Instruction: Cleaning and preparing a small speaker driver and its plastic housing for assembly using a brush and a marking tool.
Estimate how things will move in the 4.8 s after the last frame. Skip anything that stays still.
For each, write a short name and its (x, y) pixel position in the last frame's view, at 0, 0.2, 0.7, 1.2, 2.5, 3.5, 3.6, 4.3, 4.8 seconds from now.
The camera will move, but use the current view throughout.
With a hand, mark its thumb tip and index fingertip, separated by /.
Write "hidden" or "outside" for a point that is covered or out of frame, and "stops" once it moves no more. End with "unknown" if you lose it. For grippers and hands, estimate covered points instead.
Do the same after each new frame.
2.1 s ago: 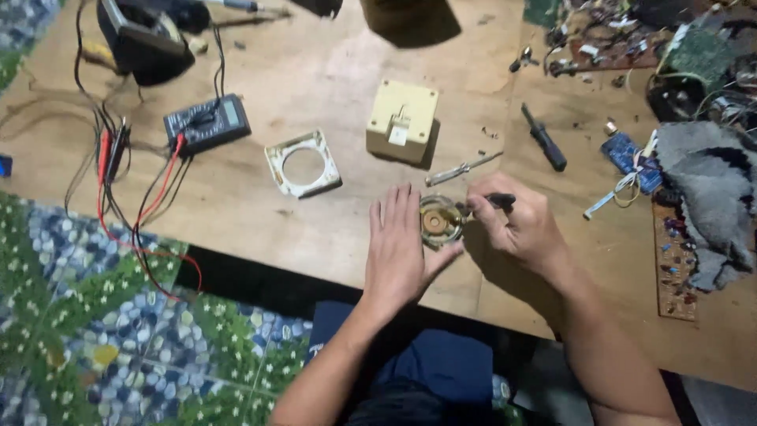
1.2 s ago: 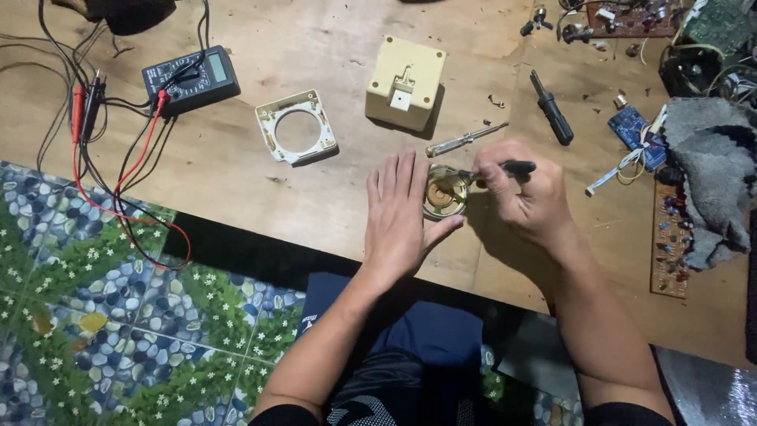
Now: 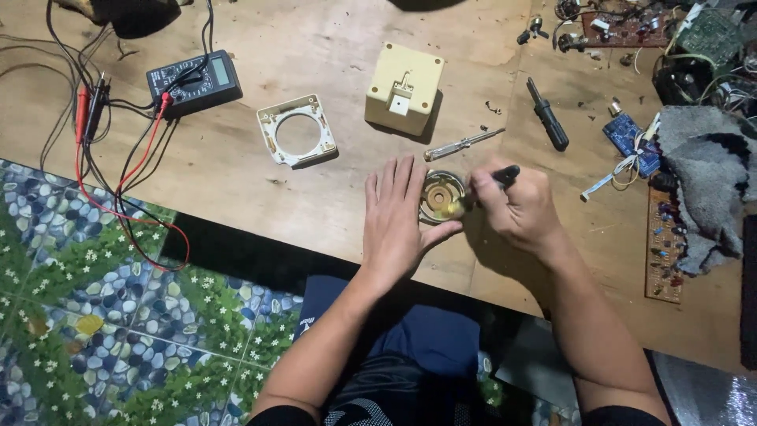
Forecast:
black-handled paintbrush: (483, 193) (487, 187) (487, 185) (483, 181) (496, 177) (502, 188) (499, 177) (472, 187) (532, 142)
small round speaker driver: (441, 196) (442, 197) (441, 197) (437, 197) (436, 196) (435, 195) (436, 196) (431, 197) (464, 167)
left hand: (464, 227)/(425, 165) (466, 229)/(426, 167) (463, 229)/(426, 168) (461, 230)/(427, 166) (462, 231)/(425, 169) (459, 227)/(420, 168) (463, 228)/(422, 168) (458, 225)/(415, 160) (440, 210)/(390, 154)
right hand: (474, 173)/(471, 193) (480, 166)/(475, 185) (477, 164)/(472, 178) (478, 162)/(470, 182) (491, 153)/(481, 177) (492, 156)/(489, 193) (497, 151)/(486, 175) (451, 197)/(453, 171) (495, 151)/(501, 143)

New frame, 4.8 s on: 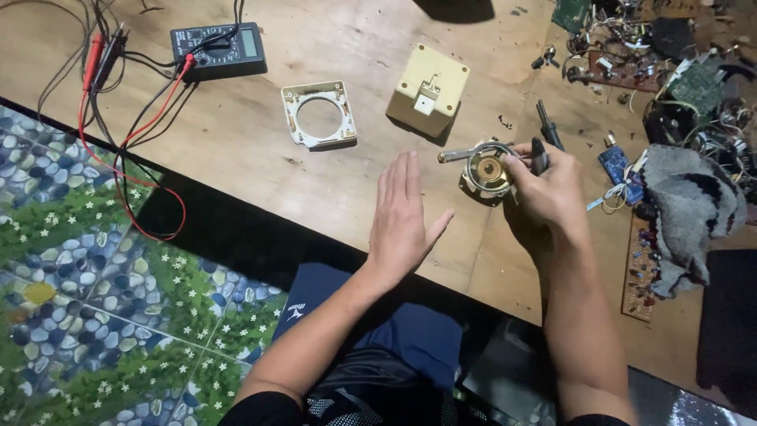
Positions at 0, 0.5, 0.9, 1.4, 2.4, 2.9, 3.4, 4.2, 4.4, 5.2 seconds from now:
black-handled paintbrush: (539, 159) (447, 138) (452, 75) (478, 51) (514, 162) (497, 207) (466, 220) (468, 225) (450, 246) (472, 218)
small round speaker driver: (488, 169) (399, 168) (396, 174) stops
cream plastic housing box: (427, 90) (427, 90) (427, 90) (432, 71) (438, 215) (438, 209) stops
left hand: (451, 211)/(414, 150) (451, 285)/(429, 235) (428, 325)/(429, 278) (434, 328)/(436, 288) (428, 236)/(412, 175) (410, 225)/(402, 174) (434, 237)/(403, 175) (424, 231)/(403, 177) (422, 229)/(402, 175) (431, 235)/(403, 180)
right hand: (506, 162)/(511, 156) (418, 146)/(421, 138) (422, 127)/(453, 53) (436, 97)/(467, 41) (493, 155)/(492, 170) (494, 209)/(490, 203) (463, 225)/(458, 225) (466, 232)/(459, 225) (445, 249)/(437, 249) (470, 214)/(465, 215)

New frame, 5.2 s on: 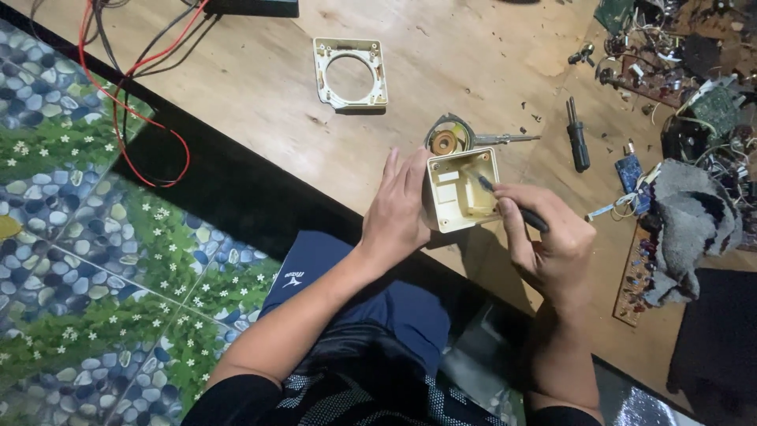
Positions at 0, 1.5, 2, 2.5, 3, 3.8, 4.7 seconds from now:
black-handled paintbrush: (506, 200) (507, 205) (507, 194) (500, 194) (497, 200) (504, 189) (636, 199)
right hand: (506, 195)/(499, 196) (508, 189)/(499, 207) (507, 177)/(500, 198) (499, 175)/(490, 193) (502, 176)/(491, 201) (501, 173)/(494, 195) (707, 212)/(685, 199)

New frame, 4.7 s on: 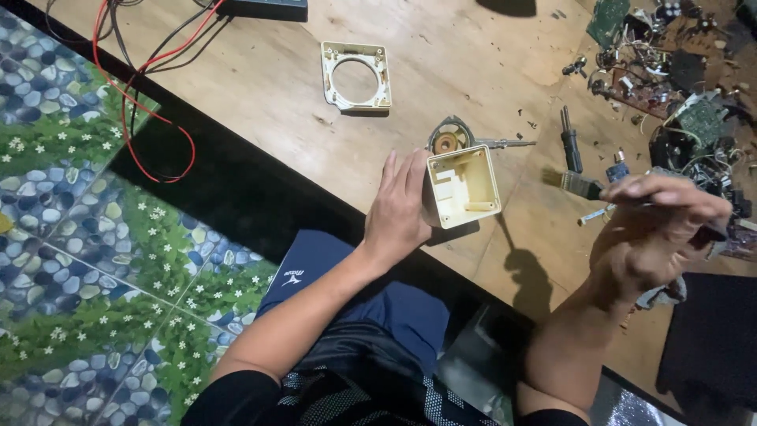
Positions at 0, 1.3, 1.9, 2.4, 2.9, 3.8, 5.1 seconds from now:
black-handled paintbrush: (627, 201) (487, 58) (438, 54) (460, 75) (511, 210) (548, 222) (504, 228)
cream plastic housing box: (462, 187) (453, 49) (451, 104) stops
cream square faceplate with round hole: (356, 78) (356, 78) (354, 67) (374, 96) (450, 226) (449, 235) (453, 234)
left hand: (438, 208)/(426, 152) (442, 187)/(436, 152) (449, 207)/(442, 202) (406, 202)/(362, 133) (438, 264)/(442, 161) (465, 291)/(453, 192) (464, 271)/(443, 182)
right hand: (693, 213)/(673, 200) (437, 83)/(484, 67) (375, 122)/(374, 22) (394, 145)/(399, 49) (469, 262)/(472, 184) (581, 201)/(549, 211) (516, 203)/(498, 228)

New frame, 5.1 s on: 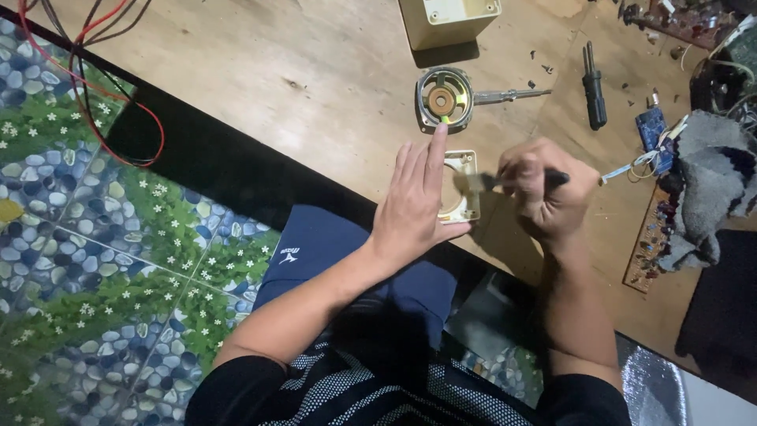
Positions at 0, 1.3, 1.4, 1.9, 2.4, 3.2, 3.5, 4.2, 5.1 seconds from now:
black-handled paintbrush: (511, 181) (516, 174) (525, 172) (511, 175) (527, 168) (527, 168) (492, 188) (498, 172) (491, 174)
left hand: (468, 224)/(442, 126) (468, 222)/(439, 138) (469, 224)/(438, 138) (467, 216)/(436, 142) stops
right hand: (526, 151)/(505, 180) (508, 176)/(507, 170) (516, 168)/(515, 166) (507, 163)/(508, 168) (526, 153)/(527, 162) (521, 154)/(525, 165) (475, 180)/(479, 184) (488, 161)/(497, 166) (472, 167)/(472, 168)

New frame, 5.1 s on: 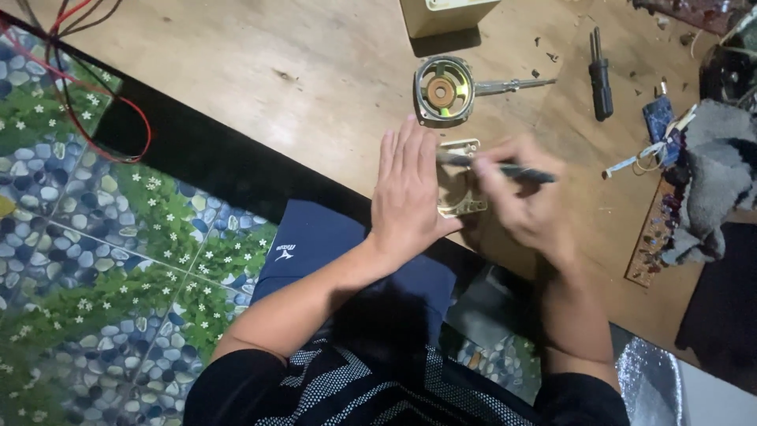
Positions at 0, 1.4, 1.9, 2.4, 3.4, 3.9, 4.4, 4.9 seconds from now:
black-handled paintbrush: (497, 167) (534, 169) (538, 165) (544, 166) (566, 143) (570, 145) (559, 148) (566, 159)
cream square faceplate with round hole: (457, 179) (458, 179) (458, 178) (456, 178) (470, 155) stops
left hand: (462, 220)/(436, 137) (471, 217)/(442, 138) (473, 218)/(443, 138) (475, 217)/(441, 138) (480, 186)/(458, 108) (478, 188)/(461, 104) stops
right hand: (476, 160)/(477, 160) (526, 150)/(520, 166) (532, 146)/(521, 162) (537, 142)/(522, 163) (552, 129)/(548, 150) (557, 126)/(557, 156) (552, 125)/(546, 137) (557, 136)/(554, 167)

